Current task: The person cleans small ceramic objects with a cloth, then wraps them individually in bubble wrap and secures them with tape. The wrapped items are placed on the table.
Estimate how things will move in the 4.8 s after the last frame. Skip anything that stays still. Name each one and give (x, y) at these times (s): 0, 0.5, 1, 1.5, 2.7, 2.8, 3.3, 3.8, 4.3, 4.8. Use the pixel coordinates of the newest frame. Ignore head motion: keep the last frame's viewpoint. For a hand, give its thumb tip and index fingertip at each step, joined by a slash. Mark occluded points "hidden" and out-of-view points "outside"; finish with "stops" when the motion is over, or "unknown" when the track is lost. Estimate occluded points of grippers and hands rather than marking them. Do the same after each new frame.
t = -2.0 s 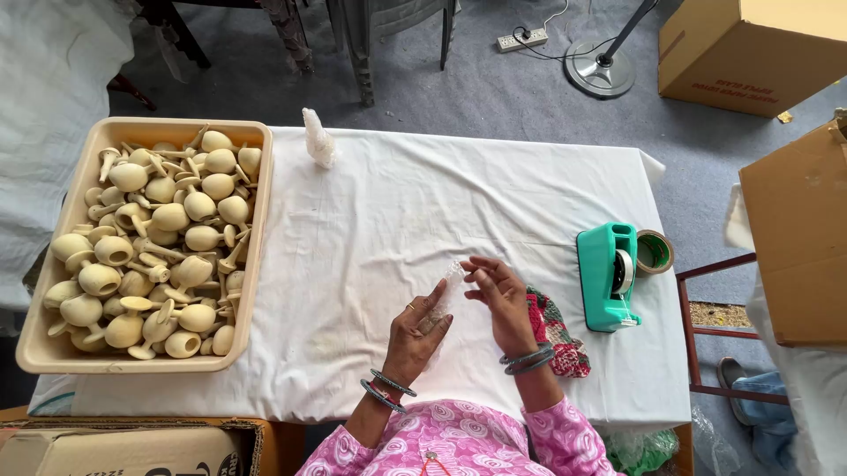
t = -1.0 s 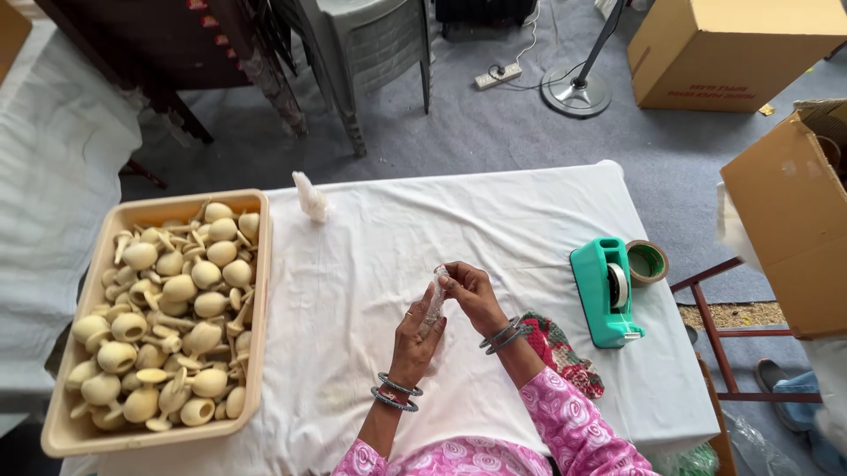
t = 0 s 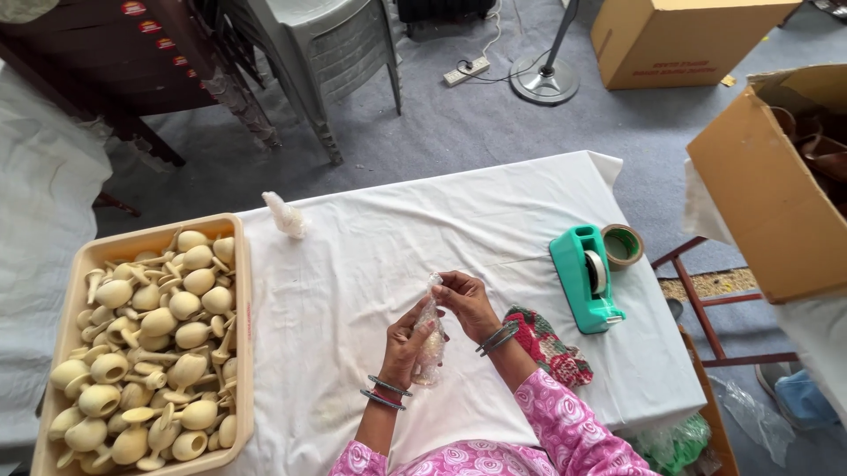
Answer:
bubble-wrapped ceramic piece: (429, 340) (437, 331) (463, 336) (458, 336) (467, 339) (469, 337) stops
strip of clear tape: hidden hidden hidden (607, 308) (548, 320) (510, 320) (482, 308) (482, 309) hidden hidden
left hand: (432, 323)/(431, 296) (438, 316)/(431, 290) (463, 322)/(457, 292) (460, 321)/(452, 292) (480, 340)/(477, 309) (481, 342)/(479, 312) (482, 347)/(480, 316) stops
right hand: (438, 288)/(432, 279) (621, 311)/(619, 310) (597, 297)/(593, 301) (615, 319)/(615, 327) (557, 322)/(559, 324) (522, 324)/(521, 324) (480, 308)/(500, 316) (483, 310)/(492, 306) (487, 306)/(491, 318) (489, 315)/(486, 309)

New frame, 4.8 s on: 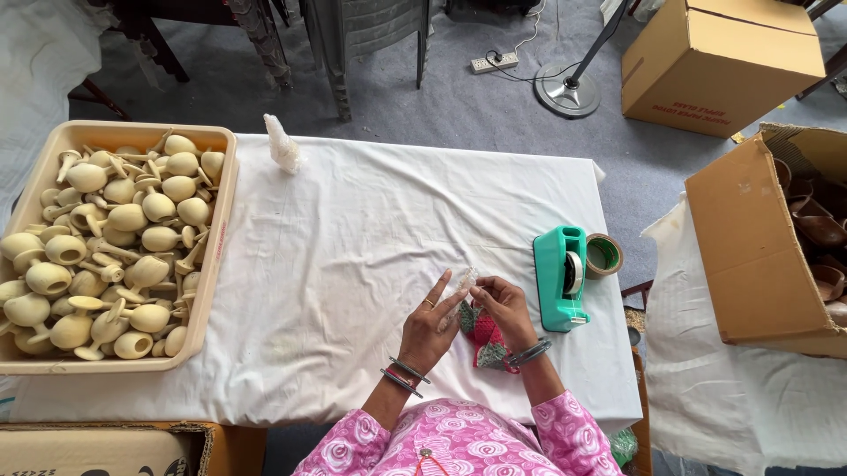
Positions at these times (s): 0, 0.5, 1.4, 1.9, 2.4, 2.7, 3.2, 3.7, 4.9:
bubble-wrapped ceramic piece: (454, 301) (450, 329) (453, 351) (430, 294) (438, 289) (444, 296) (451, 300) (452, 298) (427, 302)
left hand: (457, 318)/(467, 288) (459, 324)/(463, 296) (455, 327)/(484, 306) (430, 281)/(417, 252) (447, 294)/(410, 257) (416, 286)/(432, 271) (428, 302)/(449, 291) (435, 307)/(457, 297) (413, 309)/(432, 298)
right hand: (475, 290)/(473, 285) (480, 291)/(478, 294) (469, 289)/(464, 289) (440, 337)/(448, 300) (441, 320)/(451, 287) (455, 316)/(449, 288) (476, 311)/(448, 302) (477, 314)/(448, 292) (480, 279)/(477, 264)

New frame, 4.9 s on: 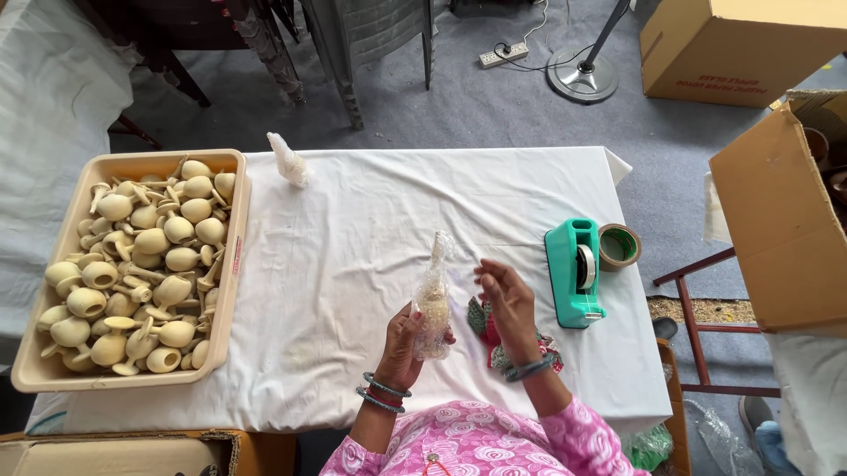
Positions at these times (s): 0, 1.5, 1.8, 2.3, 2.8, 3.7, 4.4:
bubble-wrapped ceramic piece: (433, 304) (468, 374) (478, 374) (434, 324) (442, 323) (446, 317) (453, 311)
strip of clear tape: hidden hidden hidden hidden hidden (586, 320) (521, 329)
left hand: (418, 312)/(439, 300) (441, 350)/(491, 373) (455, 353)/(496, 376) (423, 326)/(437, 317) (431, 328)/(437, 322) (438, 327)/(444, 318) (456, 335)/(448, 314)
right hand: (485, 278)/(483, 263) (492, 318)/(469, 327) (483, 305)/(432, 325) (583, 310)/(577, 311) (594, 300)/(594, 302) (589, 325)/(590, 328) (532, 332)/(528, 333)

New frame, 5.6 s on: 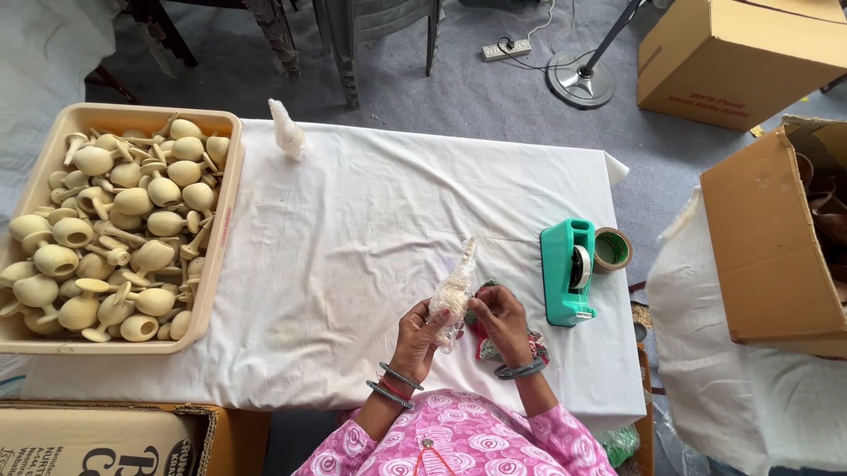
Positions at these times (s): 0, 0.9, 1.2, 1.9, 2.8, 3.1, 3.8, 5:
bubble-wrapped ceramic piece: (453, 297) (443, 289) (445, 287) (452, 285) (447, 289) (440, 286) (446, 289) (393, 226)
left hand: (446, 312)/(451, 300) (428, 288)/(441, 284) (433, 289)/(445, 284) (440, 290)/(436, 275) (464, 320)/(457, 293) (453, 313)/(442, 286) (449, 303)/(443, 279) (339, 313)/(340, 306)
right hand: (471, 300)/(479, 302) (463, 322)/(462, 312) (465, 317)/(469, 307) (463, 320)/(457, 310) (480, 313)/(460, 311) (468, 314)/(451, 316) (461, 320)/(469, 287) (401, 221)/(416, 219)

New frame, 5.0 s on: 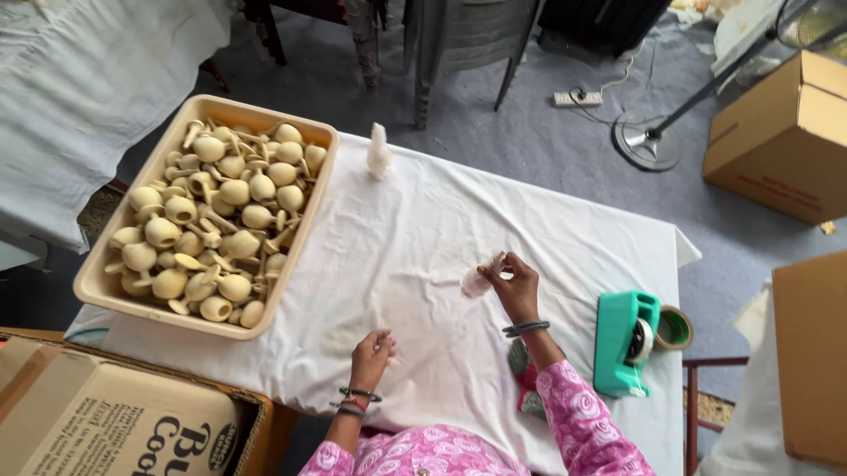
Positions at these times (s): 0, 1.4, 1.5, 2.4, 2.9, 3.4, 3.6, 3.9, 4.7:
bubble-wrapped ceramic piece: (482, 278) (403, 153) stops
red and green floral cloth: (525, 378) hidden hidden (509, 347) (503, 353) (530, 345) (537, 351) (545, 357) (512, 325)
left hand: (388, 338)/(390, 330) (385, 350)/(391, 353) (386, 350)/(392, 354) (345, 323)/(343, 320) (377, 353)/(354, 322) (398, 352)/(378, 318) (339, 293)/(335, 293) (258, 245)/(240, 222) (422, 256)/(415, 256)
right hand: (480, 268)/(494, 269) (420, 168)/(439, 146) (422, 175)/(441, 154) (484, 349)/(497, 318) (487, 360)/(496, 332) (510, 359)/(518, 340) unknown

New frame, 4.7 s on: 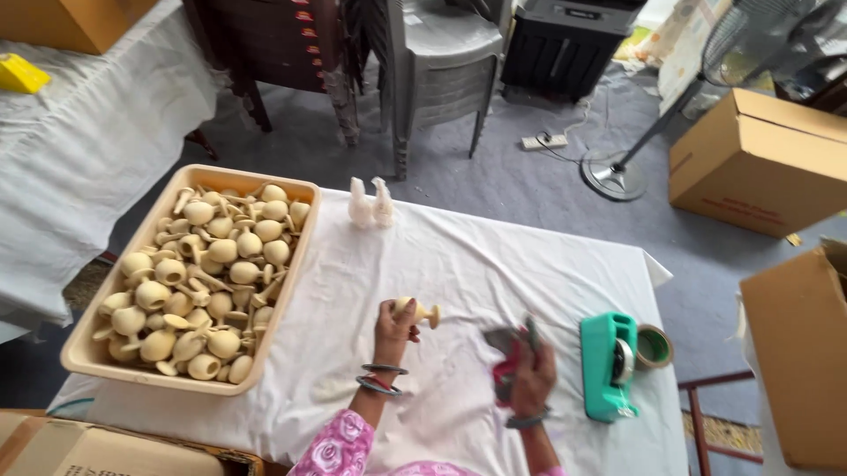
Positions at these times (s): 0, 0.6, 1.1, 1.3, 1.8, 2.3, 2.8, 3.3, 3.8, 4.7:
red and green floral cloth: (513, 360) (520, 407) (521, 401) (513, 419) (492, 374) (482, 382) (479, 389) (475, 366) (477, 365) (496, 400)
small cream ceramic goblet: (413, 312) (516, 374) (507, 364) (525, 384) (481, 348) (440, 328) (464, 364) (458, 348) (464, 352) (472, 373)
left hand: (412, 303)/(405, 304) (533, 387)/(520, 350) (529, 371)/(506, 357) (542, 410)/(528, 367) (491, 355)/(491, 331) (455, 328)/(442, 321) (448, 332)/(473, 347) (445, 329)/(454, 320) (446, 340)/(455, 339) (467, 363)/(475, 377)
right hand: (526, 345)/(526, 337) (504, 353)/(492, 341) (533, 375)/(532, 357) (525, 356)/(512, 347) (497, 333)/(501, 323) (480, 347)/(478, 338) (462, 343)/(458, 335) (465, 337)/(472, 324) (474, 331)/(472, 324) (468, 370)/(469, 356)

